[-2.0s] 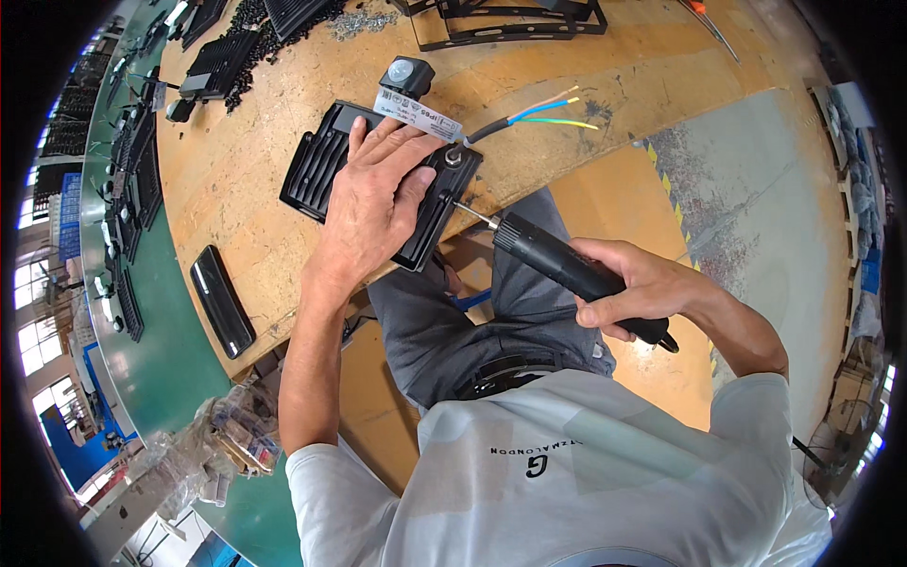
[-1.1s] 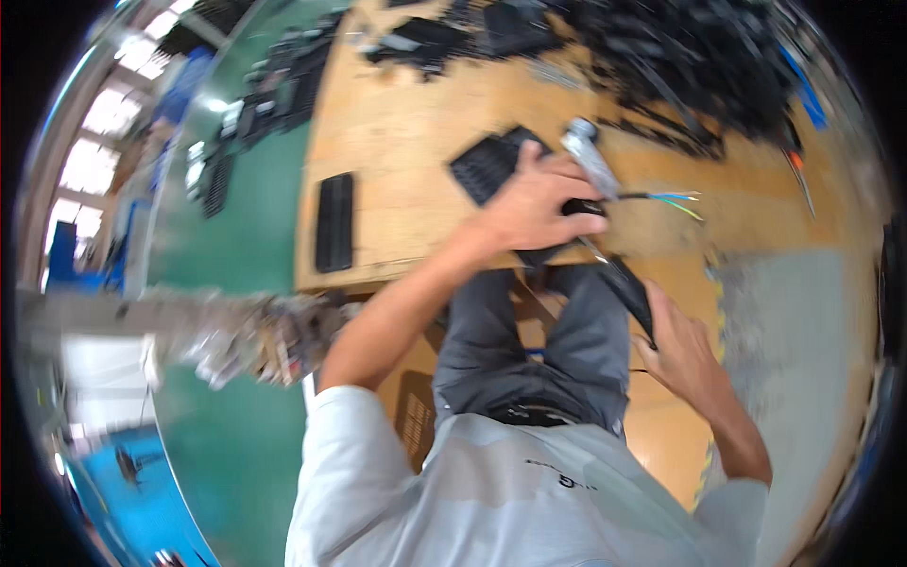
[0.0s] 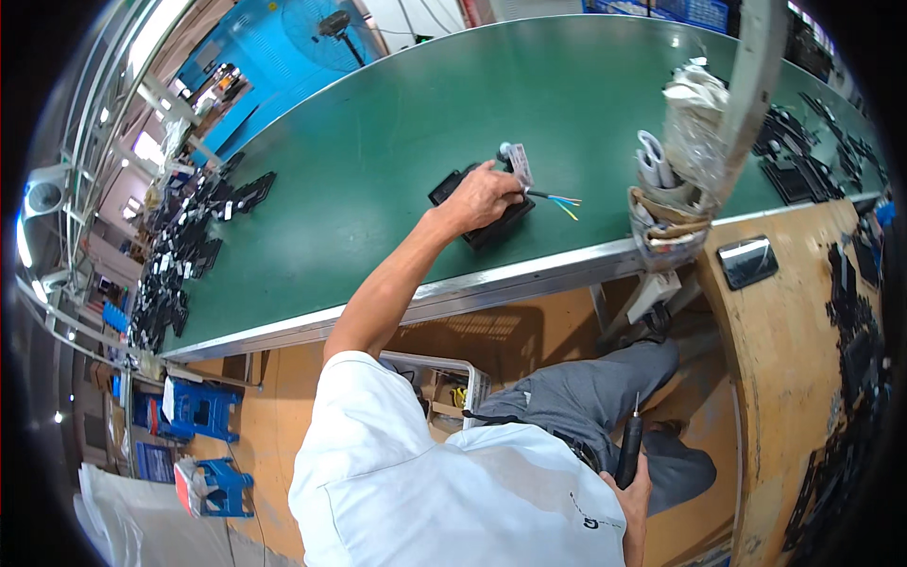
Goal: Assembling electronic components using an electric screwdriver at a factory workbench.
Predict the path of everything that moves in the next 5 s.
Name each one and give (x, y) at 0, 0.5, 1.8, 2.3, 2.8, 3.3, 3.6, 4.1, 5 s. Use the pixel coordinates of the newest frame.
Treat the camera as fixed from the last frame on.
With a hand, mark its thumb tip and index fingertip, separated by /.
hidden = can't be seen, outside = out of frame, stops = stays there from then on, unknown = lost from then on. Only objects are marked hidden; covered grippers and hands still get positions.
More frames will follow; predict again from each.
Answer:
black electric screwdriver: (629, 448) (629, 421) (647, 451) (644, 472) (637, 480) (633, 474) (632, 483) (630, 480) (630, 499)
black floodlight with motion sensor: (482, 203) (268, 251) hidden hidden hidden hidden hidden hidden hidden
black floodlight with motion sensor: (844, 295) (844, 295) (844, 295) (844, 295) (844, 293) (869, 321) (831, 412) (792, 435) (789, 433)
left hand: (517, 201)/(518, 197) (266, 289)/(255, 280) (844, 478)/(828, 490) (821, 282)/(828, 259) (827, 263)/(835, 251) (876, 258)/(881, 241) (844, 345)/(856, 321) (784, 378)/(806, 382) unknown
right hand: (601, 476)/(631, 449) (607, 449)/(626, 425) (610, 475)/(633, 464) (621, 481)/(631, 484) (623, 479)/(631, 489) (612, 478)/(626, 481) (610, 484)/(626, 487) (612, 479)/(627, 486) (615, 495)/(624, 505)

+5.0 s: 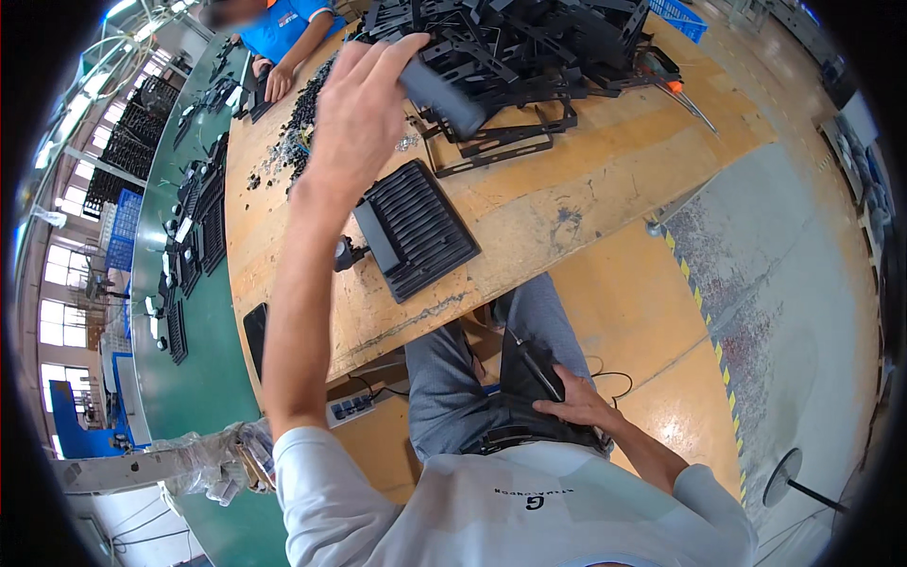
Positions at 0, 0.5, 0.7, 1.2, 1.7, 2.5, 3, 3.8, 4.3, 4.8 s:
black electric screwdriver: (543, 374) (533, 373) (535, 374) (532, 371) (535, 370) (534, 374) (506, 387) (491, 400) (491, 385) (504, 378)
black U-shaped metal bracket: (442, 96) (442, 178) (450, 202) (437, 224) stops
small black screw: hidden hidden hidden hidden hidden hidden (357, 317) (407, 338) (431, 317) (454, 302)
left hand: (414, 80)/(431, 47) (457, 234)/(481, 214) (451, 248)/(479, 224) (468, 289)/(479, 253) (285, 215)/(285, 212) (280, 191)/(280, 188) (347, 315)/(352, 304) (401, 337)/(407, 329) (426, 320)/(439, 307) (377, 151)/(381, 146)
right hand: (535, 406)/(554, 369) (526, 410)/(547, 372) (525, 409)/(547, 370) (522, 408)/(546, 369) (528, 404)/(547, 366) (527, 407)/(543, 372) (506, 447)/(499, 394) (495, 455)/(481, 401) (481, 436)/(487, 361) (492, 429)/(499, 366)

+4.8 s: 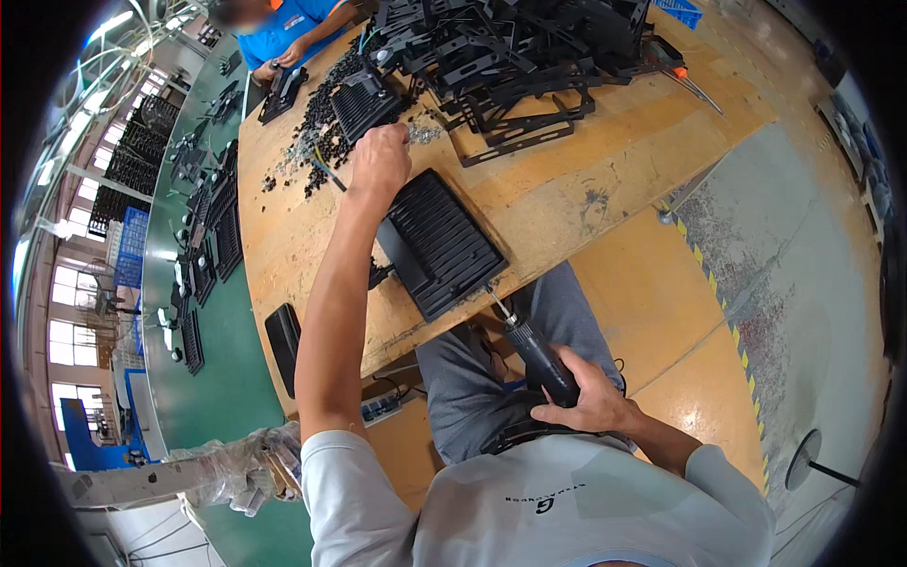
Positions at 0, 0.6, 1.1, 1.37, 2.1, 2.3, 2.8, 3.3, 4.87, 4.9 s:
black electric screwdriver: (543, 363) (555, 356) (545, 371) (534, 371) (526, 365) (526, 366) (523, 360) (526, 358) (522, 370) (521, 370)
small black screw: (489, 289) (501, 286) (484, 304) (473, 305) (465, 296) (459, 295) (458, 290) (460, 288) (460, 296) (459, 296)
left hand: (401, 145)/(404, 140) (404, 137)/(405, 135) (434, 219)/(434, 214) (441, 286)/(437, 280) (445, 291)/(443, 285) (444, 291)/(441, 285) (445, 287)/(445, 281) (449, 287)/(450, 280) (451, 304)/(451, 297) (451, 304)/(450, 297)
right hand: (534, 415)/(536, 351) (548, 408)/(548, 345) (543, 423)/(541, 370) (532, 422)/(529, 374) (521, 414)/(522, 370) (523, 415)/(517, 375) (521, 413)/(519, 365) (525, 410)/(520, 356) (517, 421)/(515, 378) (516, 420)/(515, 377)

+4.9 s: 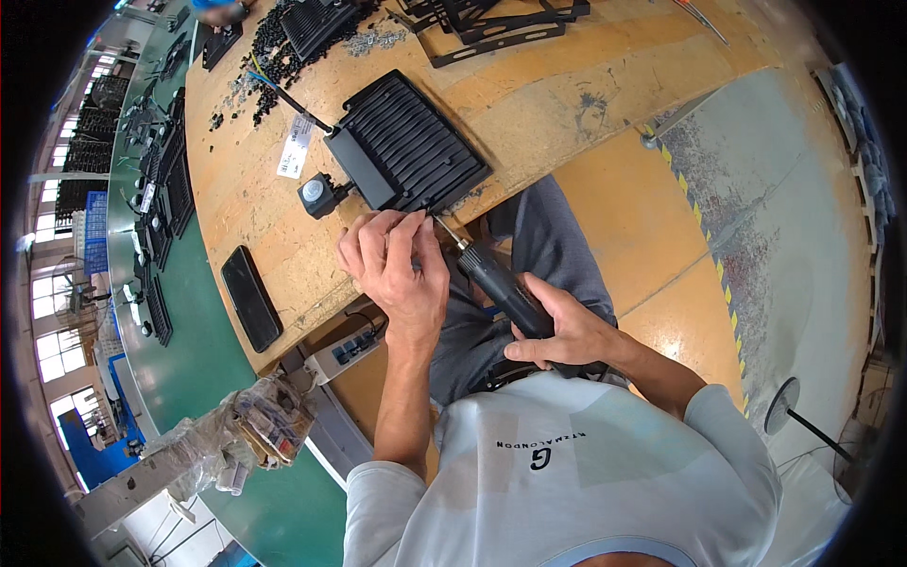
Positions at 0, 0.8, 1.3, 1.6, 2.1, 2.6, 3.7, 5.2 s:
black electric screwdriver: (509, 296) (508, 297) (511, 302) (512, 300) (512, 263) (542, 323) (535, 317) (481, 275)
black floodlight with motion sensor: (407, 147) (407, 147) (407, 147) (407, 147) (393, 147) (381, 161) (394, 170) (387, 158)
black U-shaped metal bracket: (446, 119) (446, 119) (446, 119) (446, 119) (432, 111) (431, 143) hidden (340, 202)
left hand: (423, 224)/(421, 215) (403, 217)/(414, 182) (405, 227)/(424, 196) (407, 227)/(425, 196) (400, 228)/(417, 197) (344, 238)/(353, 222) (409, 182)/(367, 128) (343, 218)/(348, 202)
right hand: (508, 356)/(501, 305) (504, 349)/(503, 309) (499, 351)/(495, 302) (499, 350)/(496, 305) (524, 321)/(532, 245) (549, 378)/(535, 315) (547, 370)/(532, 324) (491, 354)/(480, 275)

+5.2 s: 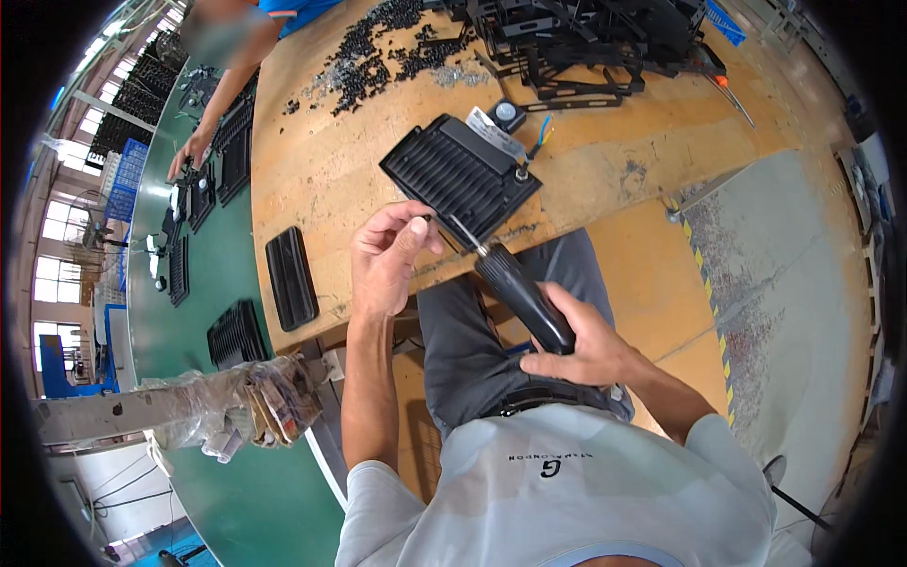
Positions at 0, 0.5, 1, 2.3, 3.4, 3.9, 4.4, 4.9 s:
black electric screwdriver: (526, 299) (526, 314) (528, 330) (549, 318) (565, 320) (567, 302) (561, 295) (553, 301)
small black screw: (428, 217) (444, 242) (461, 260) (498, 247) (509, 238) (510, 228) (500, 221) (496, 224)
left hand: (418, 223)/(425, 211) (437, 247)/(446, 237) (457, 254)/(462, 253) (429, 87)/(428, 86) (399, 110)/(407, 112) (481, 214)/(480, 210) (488, 210)/(485, 204) (488, 213)/(490, 210)
right hand: (524, 368)/(522, 300) (531, 372)/(525, 308) (525, 387)/(521, 315) (543, 367)/(546, 316) (556, 373)/(553, 326) (564, 350)/(558, 301) (560, 347)/(556, 288) (548, 350)/(545, 304)

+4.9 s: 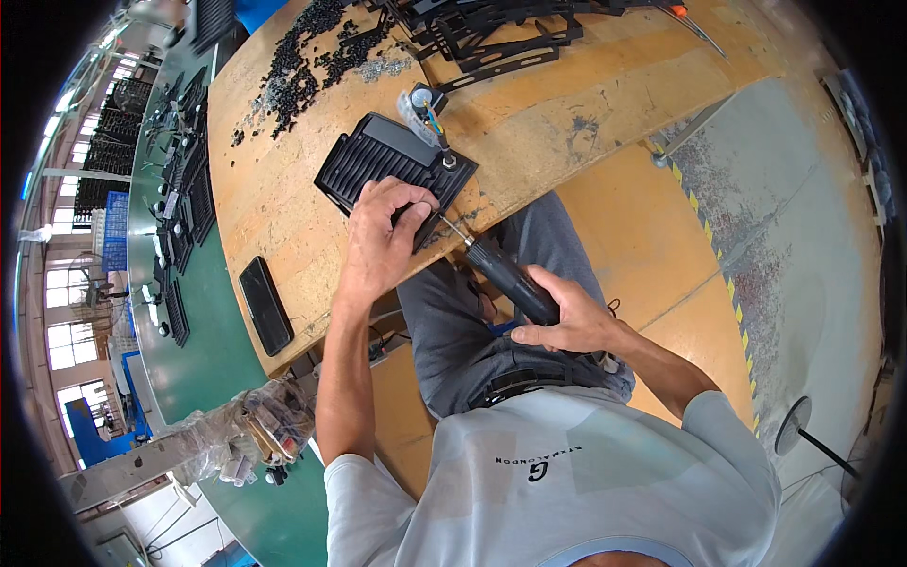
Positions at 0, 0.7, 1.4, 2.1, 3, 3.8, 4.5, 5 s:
black electric screwdriver: (514, 283) (513, 286) (520, 294) (539, 280) (549, 267) (586, 265) (507, 358) (472, 388)
black floodlight with motion sensor: (395, 177) (395, 177) (397, 175) (395, 176) (396, 174) (385, 176) (323, 539) outside
black U-shaped metal bracket: (342, 207) (342, 207) (331, 199) (326, 191) (328, 184) (333, 469) outside hidden
small black screw: (439, 214) (449, 204) (454, 196) (455, 197) (463, 202) hidden hidden hidden
left hand: (424, 206)/(427, 201) (419, 195)/(422, 185) (429, 172)/(437, 138) (432, 191)/(449, 155) (436, 196)/(454, 158) (479, 168)/(464, 158) (290, 531)/(286, 520) outside
right hand: (515, 338)/(509, 287) (508, 337)/(498, 282) (511, 334)/(504, 284) (541, 323)/(520, 282) (549, 313)/(543, 276) (608, 304)/(590, 246) (544, 377)/(508, 355) (507, 405)/(466, 379)

